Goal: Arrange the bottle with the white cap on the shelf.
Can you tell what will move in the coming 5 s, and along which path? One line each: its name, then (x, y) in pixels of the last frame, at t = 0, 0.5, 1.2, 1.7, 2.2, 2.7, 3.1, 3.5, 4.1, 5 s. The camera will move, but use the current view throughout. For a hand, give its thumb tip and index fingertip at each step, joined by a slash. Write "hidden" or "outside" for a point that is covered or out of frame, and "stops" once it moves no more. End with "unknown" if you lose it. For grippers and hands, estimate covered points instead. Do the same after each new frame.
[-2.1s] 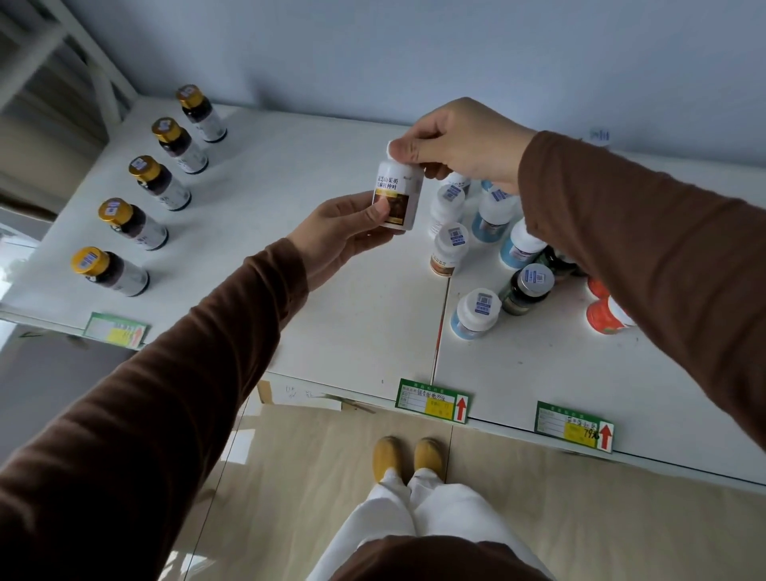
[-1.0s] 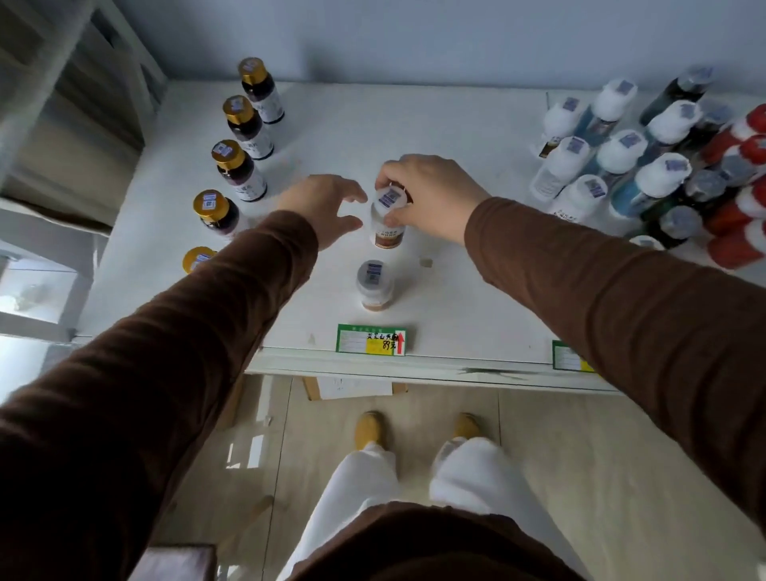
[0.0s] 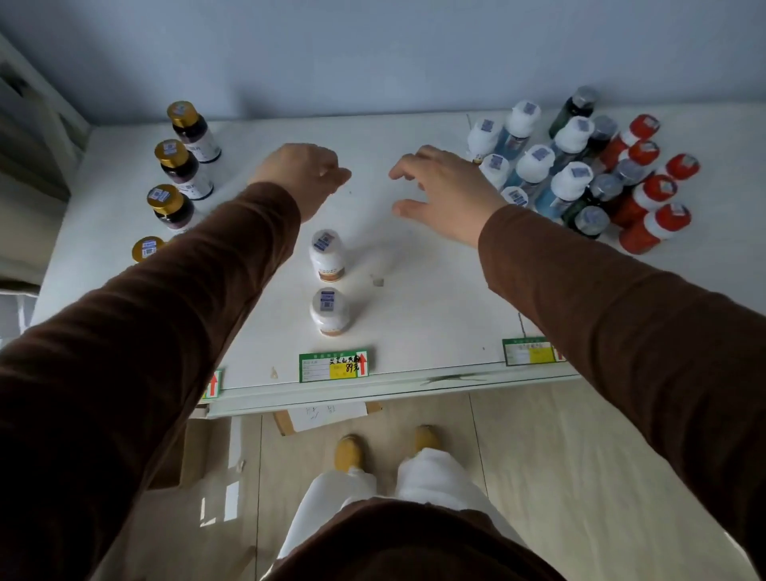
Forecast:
white bottle with brown label: (515, 198) (509, 215) (509, 197) (525, 170) (487, 159) (364, 184) (334, 208) stops
left hand: (339, 172)/(330, 186) (471, 225)/(464, 203) (514, 224)/(509, 213) (533, 197)/(527, 186) (502, 199)/(480, 174) (319, 198)/(314, 170) (297, 216)/(295, 196) (293, 210)/(294, 195) (428, 174)/(423, 143) (504, 194)/(479, 181)
right hand: (394, 206)/(394, 177) (523, 189)/(509, 179) (528, 174)/(514, 163) (553, 136)/(530, 128) (513, 144)/(494, 128) (367, 183)/(353, 153) (332, 211)/(321, 186) (328, 212)/(311, 175) (481, 145)/(468, 132) (512, 145)/(495, 133)

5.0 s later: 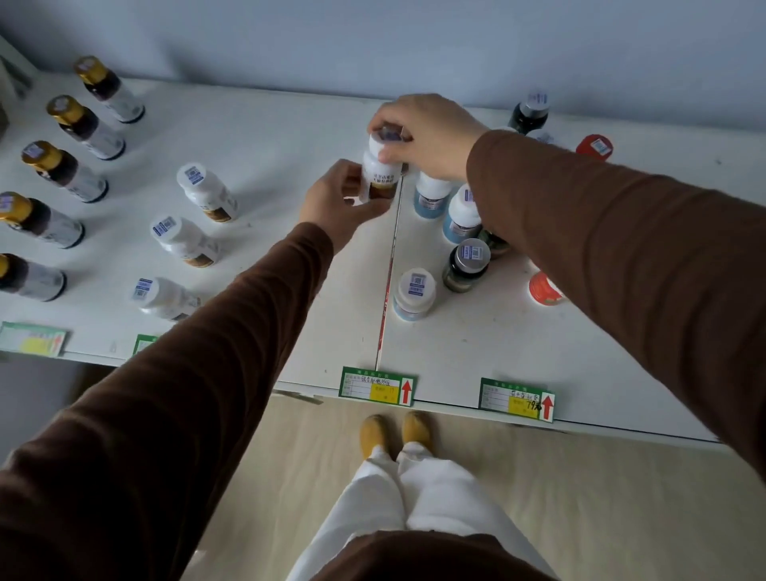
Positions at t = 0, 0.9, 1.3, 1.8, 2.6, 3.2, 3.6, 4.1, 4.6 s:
white bottle with brown label: (383, 164) (362, 153) (266, 127) (218, 139) (224, 150) stops
white bottle with brown label: (393, 145) (393, 145) (393, 145) (393, 145) (393, 145) (393, 145) (395, 146) (393, 97) (375, 101)
left hand: (388, 206)/(368, 187) (376, 200)/(349, 175) (237, 163)/(242, 128) (176, 155)/(180, 129) (177, 106)/(188, 93) (353, 164)/(349, 138) (395, 180)/(376, 161) (377, 118)/(397, 124) (381, 148)/(363, 123)
right hand: (382, 152)/(376, 134) (359, 137)/(351, 111) (259, 120)/(252, 87) (208, 141)/(210, 111) (219, 120)/(230, 91) (393, 119)/(383, 101) (404, 139)/(387, 118) (381, 39)/(397, 63) (378, 85)/(370, 66)

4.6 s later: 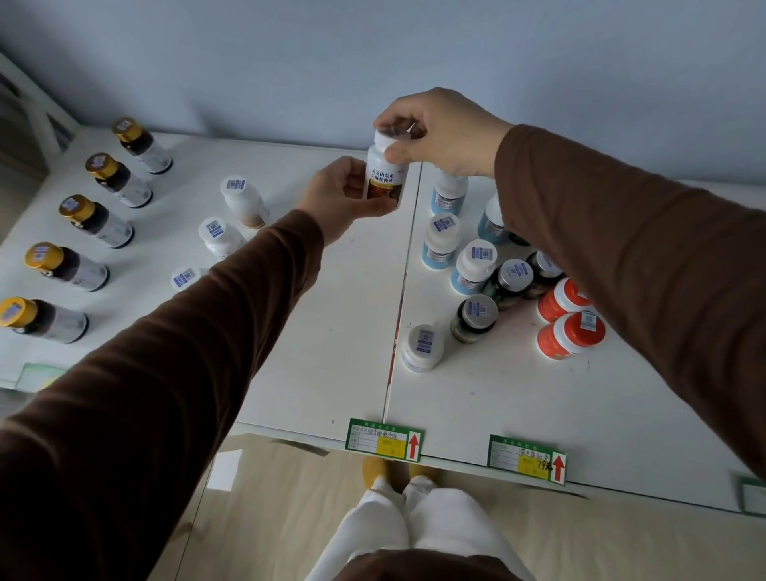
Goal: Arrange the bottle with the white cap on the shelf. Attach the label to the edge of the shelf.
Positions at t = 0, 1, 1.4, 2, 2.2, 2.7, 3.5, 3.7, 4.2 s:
white bottle with brown label: (387, 167) (259, 159) (261, 162) stops
left hand: (392, 209)/(375, 184) (226, 168)/(231, 152) (227, 173)/(232, 159) (245, 183)/(252, 156) (311, 244)/(317, 213) (384, 396)/(381, 365) (370, 445)/(356, 411) stops
right hand: (390, 155)/(382, 136) (249, 157)/(249, 133) (253, 162)/(252, 135) (281, 190)/(287, 165) (346, 254)/(348, 231) (408, 407)/(406, 392) (411, 446)/(390, 491) stops

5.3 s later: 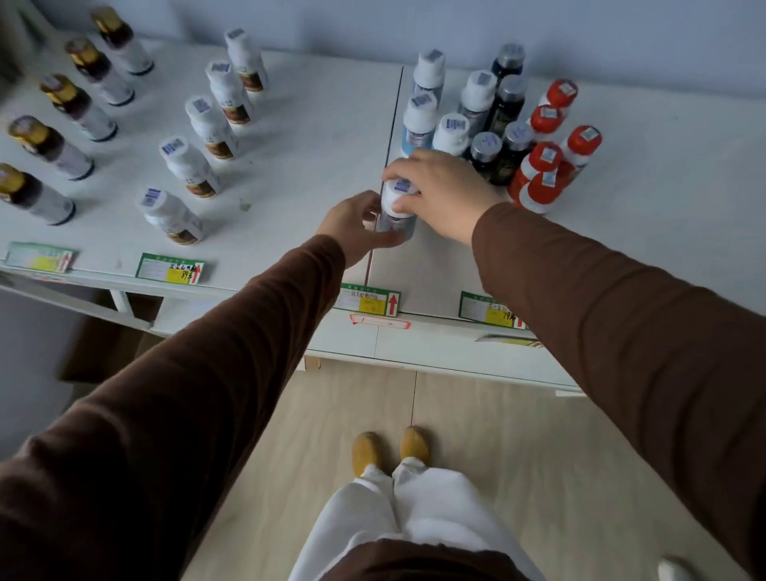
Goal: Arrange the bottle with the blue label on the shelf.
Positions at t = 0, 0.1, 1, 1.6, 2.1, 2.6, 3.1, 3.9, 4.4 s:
white bottle with blue label: (397, 208) (400, 189) (383, 174) (363, 240) stops
white bottle with blue label: (451, 134) (451, 134) (451, 134) (451, 134) (451, 134) (444, 140) (444, 105) (419, 96) (376, 171)
left hand: (401, 240)/(388, 215) (401, 228)/(393, 209) (383, 219)/(375, 184) (330, 225)/(337, 197) (353, 187)/(360, 165) (418, 168)/(419, 145) (436, 135)/(430, 119) (420, 134)/(412, 116) (345, 174)/(347, 142)
right hand: (396, 201)/(387, 179) (395, 172)/(396, 156) (387, 161)/(384, 137) (358, 247)/(352, 216) (394, 174)/(405, 161) (449, 133)/(454, 104) (451, 60)/(458, 59) (424, 68)/(420, 53) (374, 164)/(366, 140)

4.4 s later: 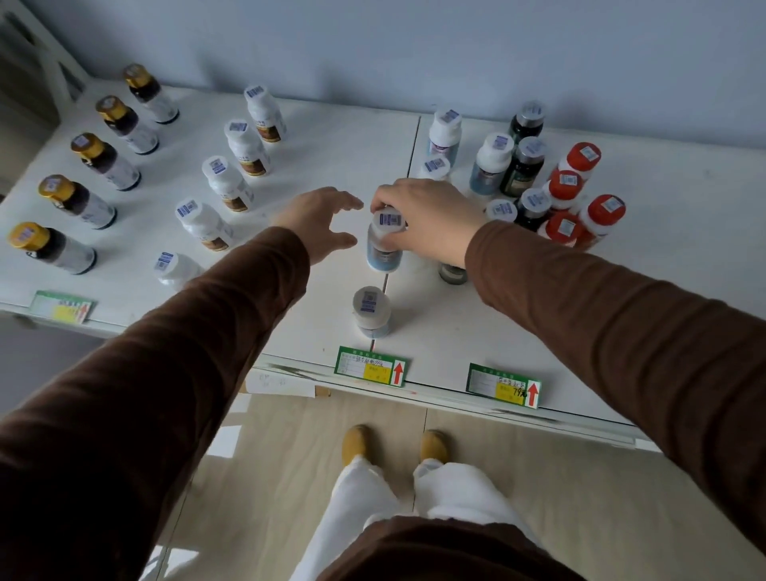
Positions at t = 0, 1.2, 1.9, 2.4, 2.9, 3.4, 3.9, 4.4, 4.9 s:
white bottle with blue label: (385, 238) (381, 254) stops
white bottle with blue label: (434, 171) (432, 188) (412, 108) (401, 122) (392, 189) (388, 204) stops
white bottle with blue label: (444, 137) (444, 137) (444, 137) (444, 137) (444, 137) (444, 137) (443, 139) (433, 80) (423, 66)
left hand: (355, 237)/(358, 204) (408, 211)/(411, 183) (380, 106)/(410, 132) (396, 160)/(394, 137) (361, 192)/(368, 165) (369, 181)/(373, 160) (417, 164)/(416, 140) (420, 85)/(435, 102) (426, 92)/(425, 79)
right hand: (382, 236)/(376, 209) (426, 191)/(423, 158) (396, 21)/(435, 59) (394, 108)/(393, 76) (387, 188)/(384, 162) (389, 204)/(379, 159) (448, 137)/(430, 110) (431, 28)/(445, 42) (433, 19)/(424, 8)

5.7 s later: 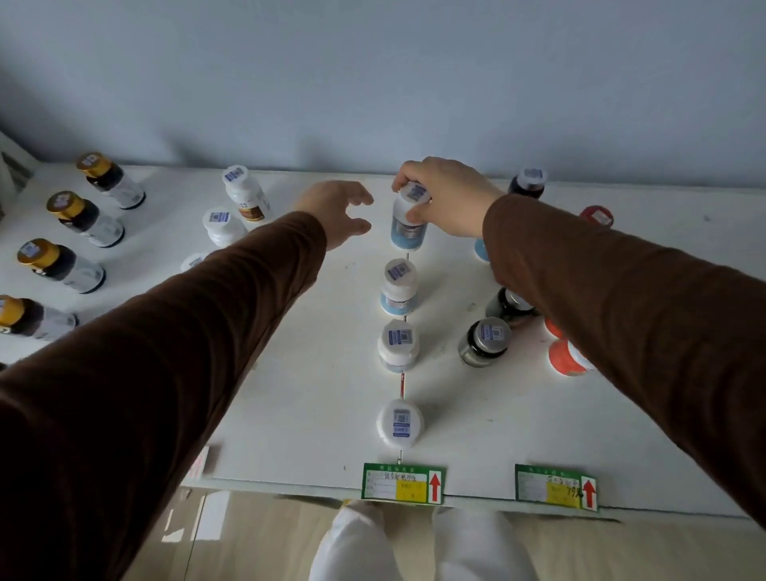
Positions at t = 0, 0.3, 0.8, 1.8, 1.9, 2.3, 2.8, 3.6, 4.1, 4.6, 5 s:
white bottle with blue label: (409, 216) (401, 231) (399, 232) (399, 232) (399, 232) (399, 232) (399, 232) (399, 232) (399, 232) (399, 232) hidden
white bottle with blue label: (482, 249) (482, 249) (482, 249) (503, 227) (512, 213) (550, 166) (531, 155) (413, 174) (403, 186) stops
left hand: (366, 223)/(369, 201) (365, 232)/(369, 213) (359, 203)/(363, 180) (500, 258)/(484, 236) (505, 247)/(487, 229) (522, 184)/(531, 197) (532, 195)/(512, 174) (371, 191)/(374, 164) (372, 201)/(373, 182) (394, 185)/(403, 158) (529, 317)/(532, 272)
right hand: (410, 217)/(398, 191) (401, 231)/(389, 208) (420, 198)/(414, 171) (514, 222)/(499, 199) (521, 205)/(512, 181) (564, 100)/(566, 122) (556, 106)/(532, 90) (409, 172)/(409, 146) (402, 190)/(396, 161) (462, 178)/(456, 154) (583, 321)/(569, 301)

